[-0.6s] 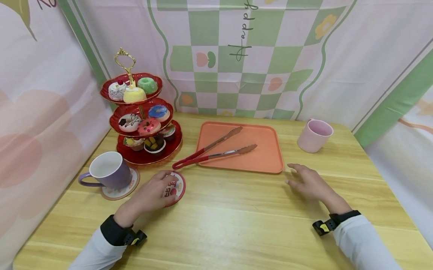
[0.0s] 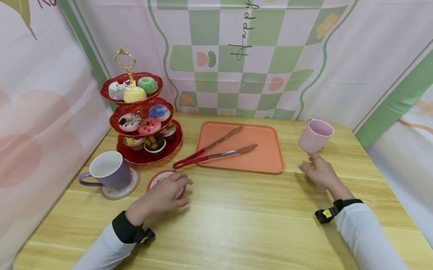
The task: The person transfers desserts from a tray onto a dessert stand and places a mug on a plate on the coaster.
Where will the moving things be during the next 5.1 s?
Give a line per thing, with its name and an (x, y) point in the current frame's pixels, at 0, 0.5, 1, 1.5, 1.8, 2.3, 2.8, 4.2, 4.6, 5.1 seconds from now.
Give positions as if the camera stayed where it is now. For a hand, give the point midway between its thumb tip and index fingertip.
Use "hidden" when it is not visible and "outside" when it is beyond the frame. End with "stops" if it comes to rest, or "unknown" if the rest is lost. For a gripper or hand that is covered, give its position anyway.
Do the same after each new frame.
pink mug: (315, 136) (315, 136) (315, 136) (315, 136) (315, 136) (315, 136) (315, 136) (305, 138) (298, 140) (290, 143)
left hand: (198, 194) (208, 198) (214, 203) (216, 205) (216, 205) (215, 205) (215, 204) (213, 206) stops
right hand: (312, 158) (329, 145) (332, 134) (328, 132) (328, 132) (328, 132) (329, 131) (321, 134) (314, 136) (305, 139)

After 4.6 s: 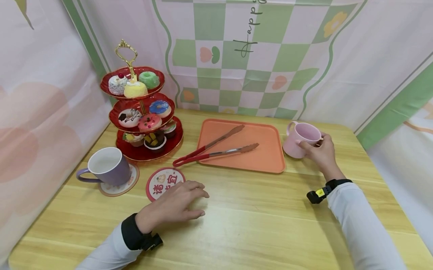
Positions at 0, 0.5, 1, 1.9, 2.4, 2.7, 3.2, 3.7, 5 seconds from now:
pink mug: (302, 140) (294, 144) (280, 150) (253, 164) (240, 171) (237, 174) (233, 176) (230, 180) (227, 180)
left hand: (213, 207) (212, 204) (213, 203) (212, 191) (213, 179) (214, 174) (224, 171) (226, 181) (223, 184)
right hand: (317, 137) (309, 140) (294, 147) (265, 162) (252, 170) (248, 173) (244, 176) (240, 180) (240, 178)

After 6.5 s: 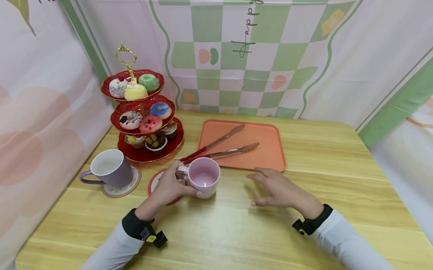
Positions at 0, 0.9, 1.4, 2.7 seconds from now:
pink mug: (204, 178) (172, 175) (163, 177) (161, 176)
left hand: (200, 181) (169, 179) (160, 181) (157, 179)

